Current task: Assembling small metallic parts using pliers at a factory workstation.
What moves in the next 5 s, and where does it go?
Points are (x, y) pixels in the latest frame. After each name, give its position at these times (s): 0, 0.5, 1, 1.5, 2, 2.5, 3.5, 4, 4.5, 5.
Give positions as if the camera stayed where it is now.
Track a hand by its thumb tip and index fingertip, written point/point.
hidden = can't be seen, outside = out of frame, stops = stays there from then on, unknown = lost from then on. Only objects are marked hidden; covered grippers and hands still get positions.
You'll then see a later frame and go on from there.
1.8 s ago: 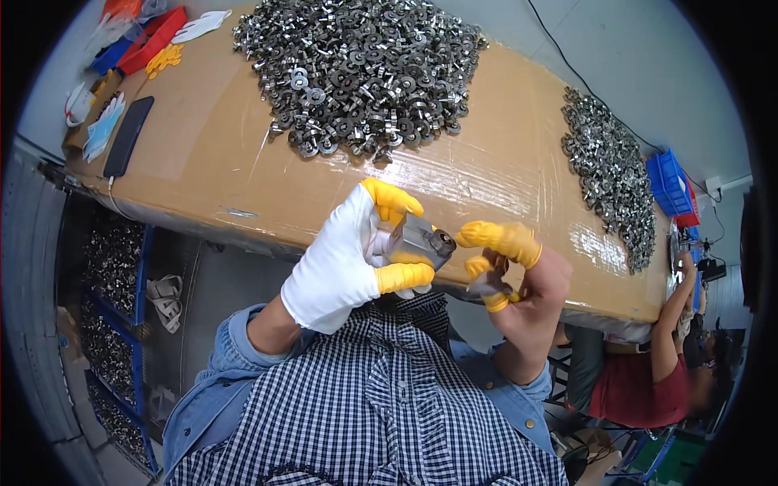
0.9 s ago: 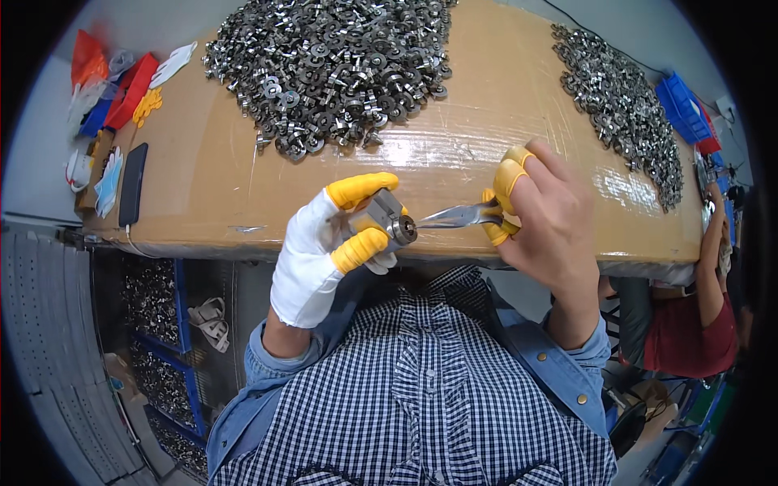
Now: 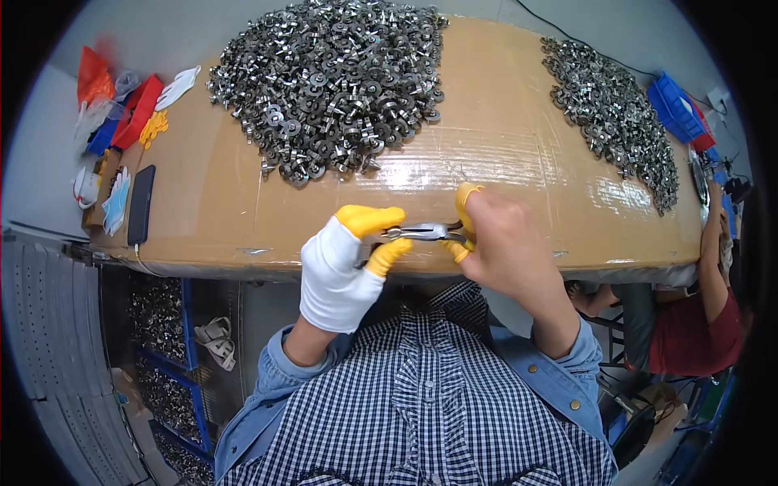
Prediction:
needle-nose pliers: (433, 232) (425, 255) (414, 224) (460, 265) (496, 274) (494, 236) (492, 242) (465, 314) (442, 342) (436, 355)
steel jig block: (372, 245) (394, 257) (384, 217) (396, 225) (412, 238) (420, 253) (427, 258) (411, 275) (416, 284) (414, 293)
small round metal part: (389, 233) (398, 228) (408, 222) (419, 215) (434, 227) (444, 247) (451, 252) (438, 272) (444, 282) (441, 295)
left hand: (412, 247)/(400, 218) (402, 231)/(393, 192) (400, 248)/(385, 181) (409, 261)/(377, 195) (427, 276)/(392, 203) (429, 289)/(409, 224) (436, 291)/(417, 229) (424, 300)/(415, 247) (423, 310)/(417, 262) (420, 316)/(417, 267)
right hand: (464, 249)/(472, 234) (427, 251)/(436, 224) (433, 232)/(418, 200) (454, 262)/(461, 180) (471, 265)/(461, 214) (450, 259)/(450, 233) (456, 259)/(461, 240) (441, 285)/(458, 267) (457, 293)/(459, 296) (438, 320)/(456, 308)

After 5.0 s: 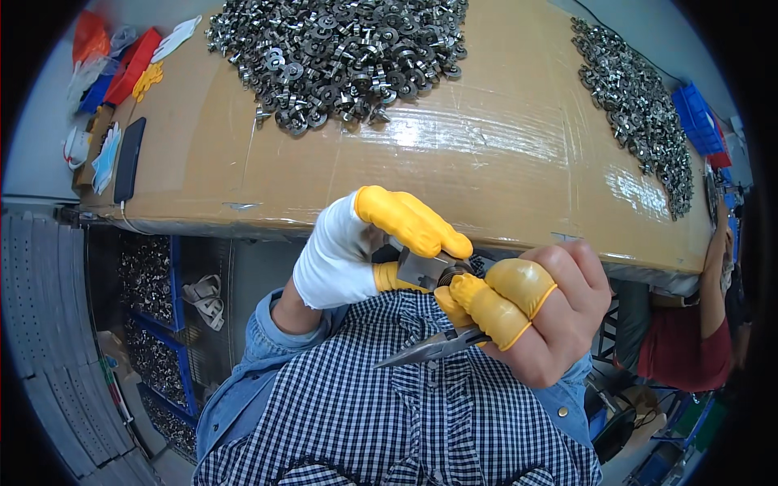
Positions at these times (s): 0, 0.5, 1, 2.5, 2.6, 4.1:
needle-nose pliers: (442, 345) (441, 337) (452, 344) (468, 214) (467, 213) (527, 259)
steel jig block: (422, 269) (424, 268) (426, 270) (380, 214) (379, 215) (441, 224)
small round metal part: (453, 275) (456, 272) (457, 276) (404, 206) (404, 207) (466, 221)
left hand: (426, 296)/(429, 239) (429, 298)/(435, 243) (427, 305)/(436, 243) (423, 234)/(412, 180) (423, 235)/(413, 182) (446, 271)/(434, 188)
right hand: (449, 305)/(470, 291) (440, 300)/(477, 279) (454, 298)/(476, 288) (495, 223)/(516, 207) (492, 225)/(513, 207) (499, 250)/(501, 204)

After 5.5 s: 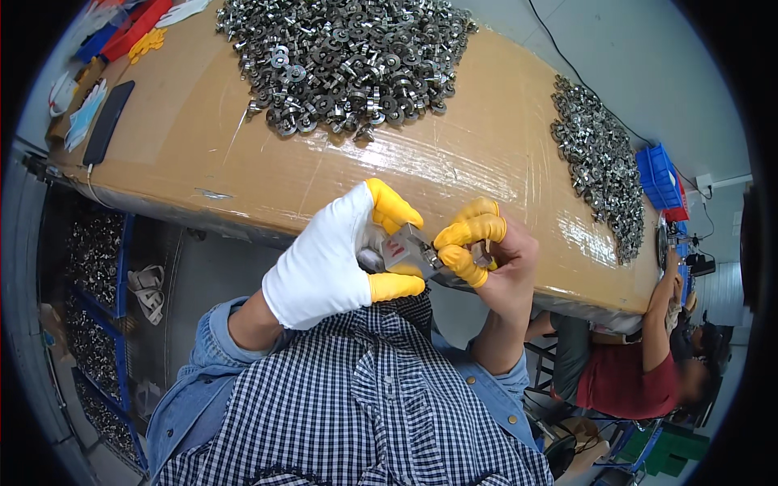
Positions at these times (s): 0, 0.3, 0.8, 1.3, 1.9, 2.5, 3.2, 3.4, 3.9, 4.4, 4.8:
needle-nose pliers: (479, 255) (474, 256) (419, 335) (424, 325) (476, 203) (420, 155) (403, 277) (413, 295) (507, 292) (436, 308) (443, 241)
steel jig block: (406, 252) (402, 254) (391, 267) (397, 264) (409, 229) (375, 234) (351, 228) (357, 244) (360, 261) (367, 234) (347, 226)
small round metal part: (432, 255) (431, 255) (417, 273) (424, 268) hidden hidden hidden hidden hidden hidden hidden
small round metal part: hidden hidden hidden hidden hidden hidden (386, 233) (384, 243) (387, 263) (394, 232) (370, 238)
left hand: (410, 290)/(409, 227) (404, 290)/(404, 228) (395, 299)/(395, 241) (403, 300)/(405, 234) (421, 259)/(393, 193) (376, 264)/(370, 210) (359, 267)/(341, 193) (362, 282)/(351, 200) (366, 309)/(360, 224) (375, 278)/(359, 197) (353, 264)/(356, 190)
right hand: (435, 261)/(446, 243) (432, 264)/(442, 246) (420, 292)/(433, 280) (421, 295)/(444, 272) (445, 211)/(462, 197) (426, 169)/(426, 134) (400, 266)/(412, 251) (400, 279)/(408, 253) (409, 315)/(434, 238) (416, 291)/(432, 230) (461, 254)/(472, 235)

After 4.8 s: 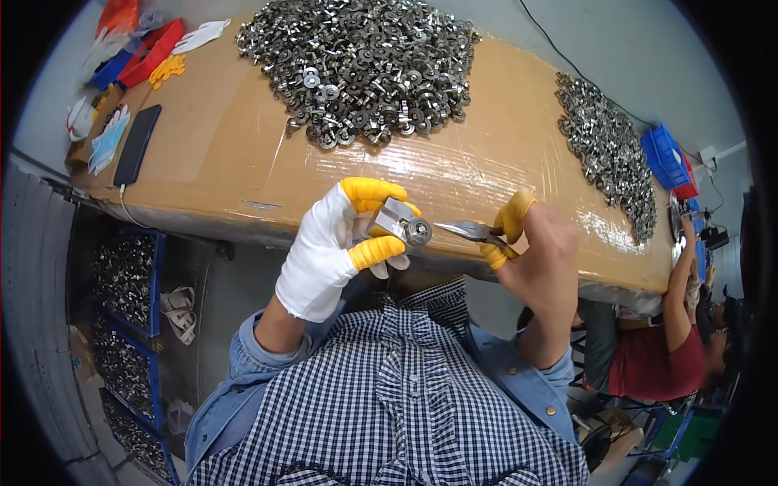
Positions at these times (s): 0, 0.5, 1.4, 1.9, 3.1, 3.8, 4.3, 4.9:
needle-nose pliers: (477, 232) (435, 255) (575, 228) (455, 223) (494, 216) (423, 209) (437, 263) (478, 206)
steel jig block: (396, 222) (380, 245) (386, 241) (404, 231) (383, 228) (366, 217) (392, 219) (406, 230)
small round metal part: (417, 231) (395, 260) hidden hidden (402, 220) (384, 210) (411, 214) (427, 226)
left hand: (404, 254)/(400, 191) (382, 260)/(392, 214) (396, 238)/(403, 208) (423, 248)/(408, 181) (407, 248)/(391, 195) (380, 234)/(367, 192) (406, 248)/(385, 192) (419, 263)/(397, 205)
right hand: (493, 242)/(501, 223) (465, 238)/(470, 228) (534, 220)/(576, 187) (442, 237)/(446, 200) (469, 218)/(487, 188) (449, 220)/(455, 204) (448, 259)/(442, 192) (441, 225)/(444, 192)

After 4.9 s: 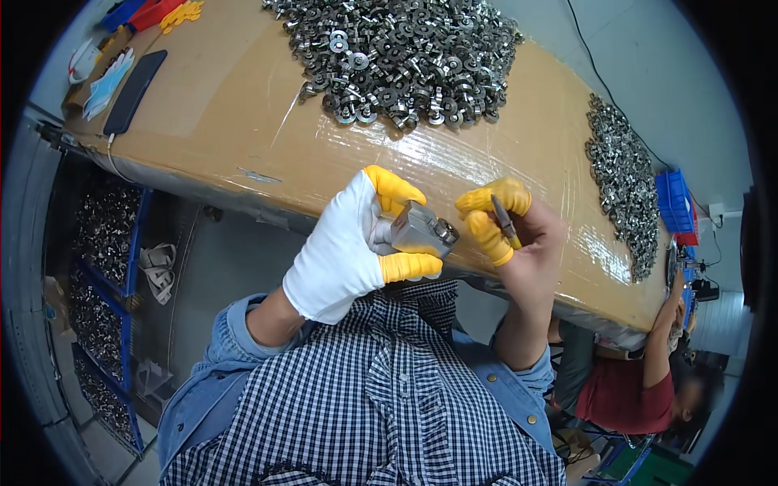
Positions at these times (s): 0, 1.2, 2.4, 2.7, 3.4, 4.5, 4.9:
needle-nose pliers: (504, 221) (491, 237) (428, 327) (427, 334) (429, 344) (443, 229) (431, 232)
steel jig block: (421, 231) (421, 240) (408, 263) (408, 267) (408, 272) (364, 217) (360, 219)
small round metal part: (445, 231) (445, 243) (434, 271) (434, 274) (433, 283) (383, 215) (378, 217)
left hand: (429, 270)/(415, 201) (427, 276)/(418, 213) (407, 306)/(414, 233) (406, 308)/(417, 239) (410, 308)/(411, 244) (403, 244)/(400, 191) (405, 241)/(396, 200)
right hand: (460, 233)/(470, 197) (448, 248)/(454, 224) (440, 282)/(451, 273) (437, 288)/(447, 279) (432, 304)/(456, 294) (463, 242)/(484, 236) (452, 241)/(470, 236)

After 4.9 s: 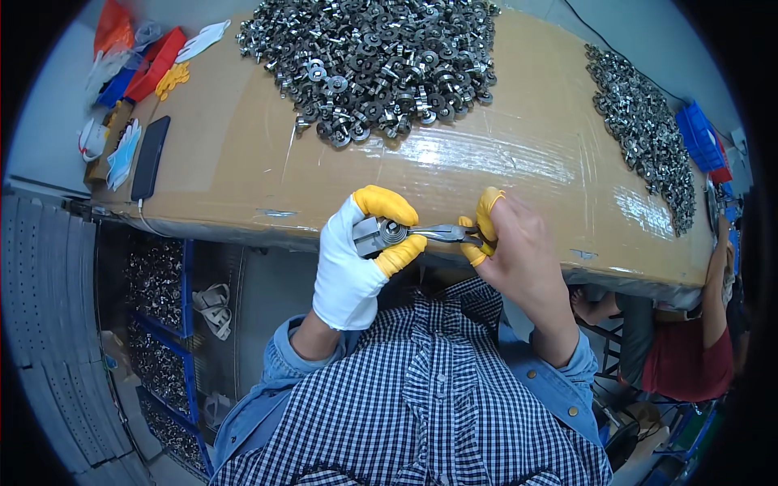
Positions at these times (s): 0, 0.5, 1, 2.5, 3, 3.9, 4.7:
needle-nose pliers: (450, 233) (519, 236) (512, 265) (497, 242) (476, 273) (449, 328) (501, 239)
steel jig block: (373, 236) (401, 243) (427, 237) (428, 254) (413, 260) (419, 274) (434, 255)
small round metal part: (393, 230) (422, 240) (448, 231) (450, 252) (439, 257) (444, 274) (455, 252)
left hand: (421, 248)/(404, 211) (436, 268)/(430, 199) (436, 273)/(422, 192) (437, 285)/(423, 226) (430, 290)/(415, 235) (428, 317)/(421, 250) (442, 289)/(428, 229)
right hand: (473, 237)/(488, 229) (497, 227)/(516, 191) (484, 270)/(478, 219) (456, 250)/(461, 237) (451, 264)/(453, 250) (450, 287)/(462, 278) (461, 254)/(465, 237)

